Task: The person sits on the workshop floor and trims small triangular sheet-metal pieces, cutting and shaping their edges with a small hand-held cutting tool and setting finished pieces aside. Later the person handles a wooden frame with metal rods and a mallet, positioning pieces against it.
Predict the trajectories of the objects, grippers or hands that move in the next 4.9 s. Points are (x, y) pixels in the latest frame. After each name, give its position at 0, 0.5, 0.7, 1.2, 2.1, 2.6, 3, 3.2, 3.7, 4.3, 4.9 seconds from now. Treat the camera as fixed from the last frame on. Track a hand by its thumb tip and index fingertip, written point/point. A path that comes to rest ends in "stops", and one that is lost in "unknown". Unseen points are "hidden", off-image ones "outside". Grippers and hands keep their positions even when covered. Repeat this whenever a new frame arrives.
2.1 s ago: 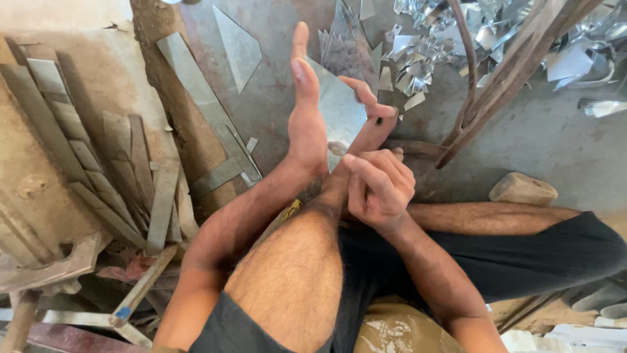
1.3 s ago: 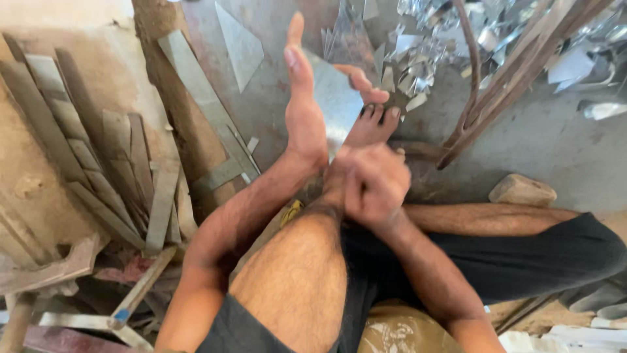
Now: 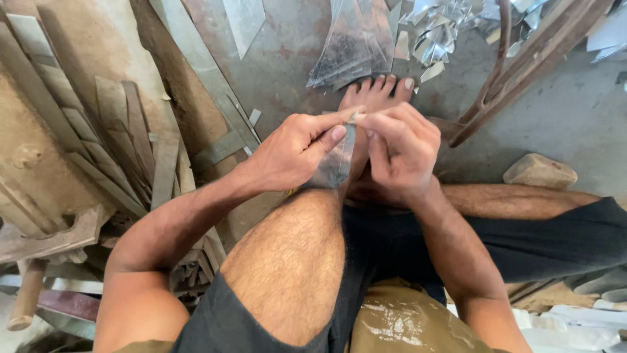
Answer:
kite-shaped sheet-metal piece: (244, 17) (233, 2) outside (347, 90) (349, 85) (346, 92) (333, 157) (328, 139) (330, 160) hidden hidden
small grey hand tool: (357, 118) (435, 139) (427, 132) (392, 116) (388, 94) (429, 124) (344, 163) (334, 149) (345, 171) (427, 146) (427, 133)
stack of pointed sheet-metal pieces: (353, 45) (353, 45) (353, 45) (353, 45) (353, 45) (353, 45) (353, 45) (353, 45) (353, 45) (353, 45) (382, 7)
left hand: (340, 132)/(358, 110) (293, 1)/outside (260, 3)/outside (336, 50)/(349, 5) (303, 33)/outside (362, 94)/(360, 63) (343, 138)/(361, 114) (333, 123)/(351, 97) (343, 135)/(360, 110) (343, 59)/(327, 8) (351, 66)/(394, 29)
right hand: (364, 152)/(354, 143) (430, 141)/(446, 127) (423, 137)/(441, 120) (384, 120)/(398, 103) (383, 111)/(383, 106) (414, 133)/(435, 114) (359, 157)/(353, 154) (353, 168)/(344, 166) (362, 150)/(355, 146) (420, 148)/(433, 133) (420, 138)/(436, 120)

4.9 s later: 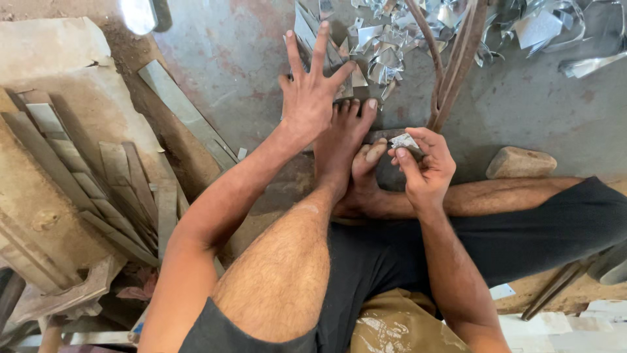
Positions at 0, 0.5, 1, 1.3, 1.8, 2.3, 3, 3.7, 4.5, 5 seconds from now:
small grey hand tool: (406, 144) (403, 142) (405, 141) (388, 137) (374, 129) (318, 126) hidden hidden hidden hidden
stack of pointed sheet-metal pieces: (321, 47) (304, 42) (281, 33) (269, 35) (264, 26) (261, 39) (261, 39) (270, 27) (284, 27) (284, 37)
large rusty long-handled shears: (462, 54) (462, 54) (462, 54) (462, 54) (462, 54) (462, 54) outside outside outside outside
left hand: (325, 96)/(356, 59) (312, 87)/(342, 42) (304, 69)/(312, 39) (295, 75)/outside (287, 50)/(294, 7) (318, 97)/(319, 92) (262, 131)/(256, 120) (300, 52)/outside (318, 43)/outside (279, 30)/outside
right hand: (400, 150)/(411, 131) (399, 147)/(410, 128) (400, 146)/(411, 127) (386, 143)/(395, 123) (369, 131)/(371, 110) (321, 149)/(336, 94) (412, 69)/(444, 33) (405, 85)/(433, 61) (405, 93)/(424, 76) (400, 89)/(420, 71)

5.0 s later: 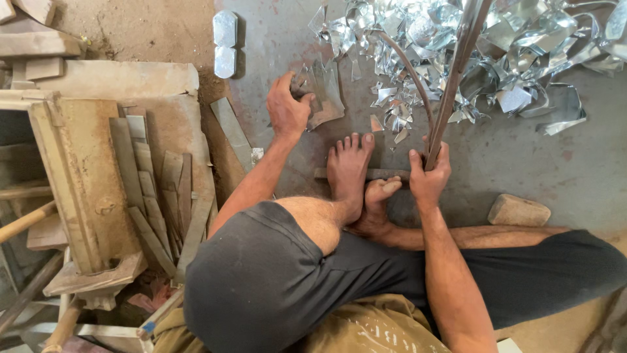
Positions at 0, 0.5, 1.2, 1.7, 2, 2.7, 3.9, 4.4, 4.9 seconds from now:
large rusty long-handled shears: (458, 69) (453, 80) (450, 86) (449, 91) (450, 91) (449, 92) (465, 116) stops
small bunch of triangular metal sheets: (298, 86) (298, 84) (294, 81) (293, 82) (290, 86) (291, 85) (311, 104) (368, 145) (314, 110)
left hand: (317, 89)/(294, 60) (311, 75)/(292, 53) (315, 91)/(287, 54) (313, 86)/(287, 51) (306, 79)/(289, 59) (316, 90)/(284, 59) (303, 59)/(325, 85) (379, 116)/(386, 125) (363, 135)/(358, 125)
right hand: (410, 139)/(426, 127) (408, 139)/(425, 125) (408, 139)/(424, 126) (405, 137)/(421, 122) (404, 137)/(421, 123) (404, 138)/(421, 123) (405, 153)/(438, 140) (366, 162)/(378, 145) (362, 159)/(372, 134)

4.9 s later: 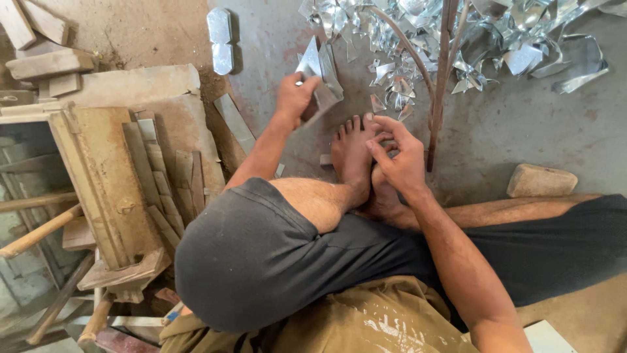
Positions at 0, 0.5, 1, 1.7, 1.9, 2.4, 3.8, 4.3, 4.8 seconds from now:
small bunch of triangular metal sheets: (315, 98) (298, 82) (361, 124) (381, 130) (382, 131) (382, 127) (373, 128) stops
left hand: (368, 118)/(361, 109) (366, 124)/(364, 117) (363, 94)/(382, 93) (388, 109)/(409, 102) (390, 109)/(410, 101) (388, 108)/(404, 98) (367, 96)/(380, 89) (366, 95)/(381, 93) (373, 101)/(375, 79)
right hand: (369, 143)/(376, 116) (373, 143)/(379, 123) (357, 164)/(375, 126) (368, 167)/(380, 136) (370, 165)/(382, 136) (372, 161)/(382, 132) (387, 147)/(392, 117) stops

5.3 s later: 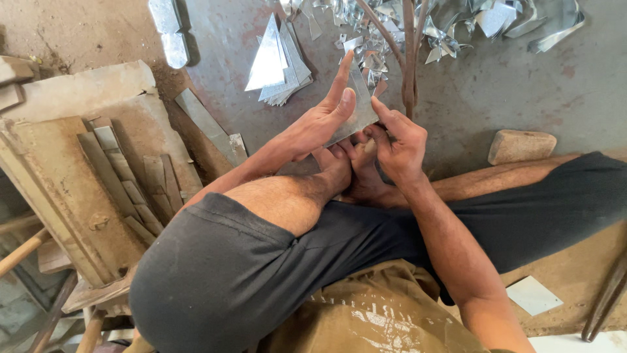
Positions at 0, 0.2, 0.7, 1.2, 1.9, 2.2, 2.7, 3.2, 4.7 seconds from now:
large rusty long-handled shears: (409, 47) (409, 47) (409, 47) (409, 47) (461, 17) (461, 17) (463, 22) (458, 26) (428, 6)
small bunch of triangular metal sheets: (357, 108) (359, 106) (366, 98) (381, 67) outside outside outside outside (419, 153)
left hand: (349, 94)/(349, 56) (353, 92)/(350, 50) (368, 106)/(359, 49) (378, 111)/(370, 9) outside outside outside outside (373, 145)/(455, 109)
right hand: (371, 126)/(374, 97) (372, 127)/(375, 97) (382, 130)/(386, 99) (399, 98)/(405, 64) (394, 193)/(393, 183) (392, 186)/(393, 170) (399, 174)/(419, 146) (407, 159)/(432, 134) (412, 156)/(411, 147)

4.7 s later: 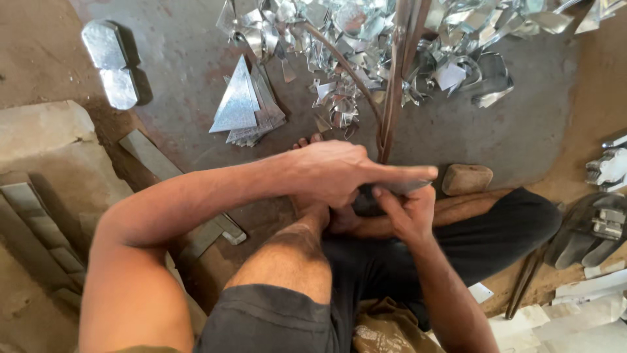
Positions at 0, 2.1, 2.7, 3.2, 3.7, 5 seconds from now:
large rusty long-handled shears: (400, 64) (407, 88) (406, 81) (406, 59) (365, 86) (396, 60)
small bunch of triangular metal sheets: (392, 191) hidden hidden hidden hidden (291, 161)
right hand: (382, 190)/(380, 181) (371, 206)/(367, 189) (365, 198)/(370, 181) (370, 186)/(382, 170) (333, 202)/(358, 178) (296, 172)/(296, 154)

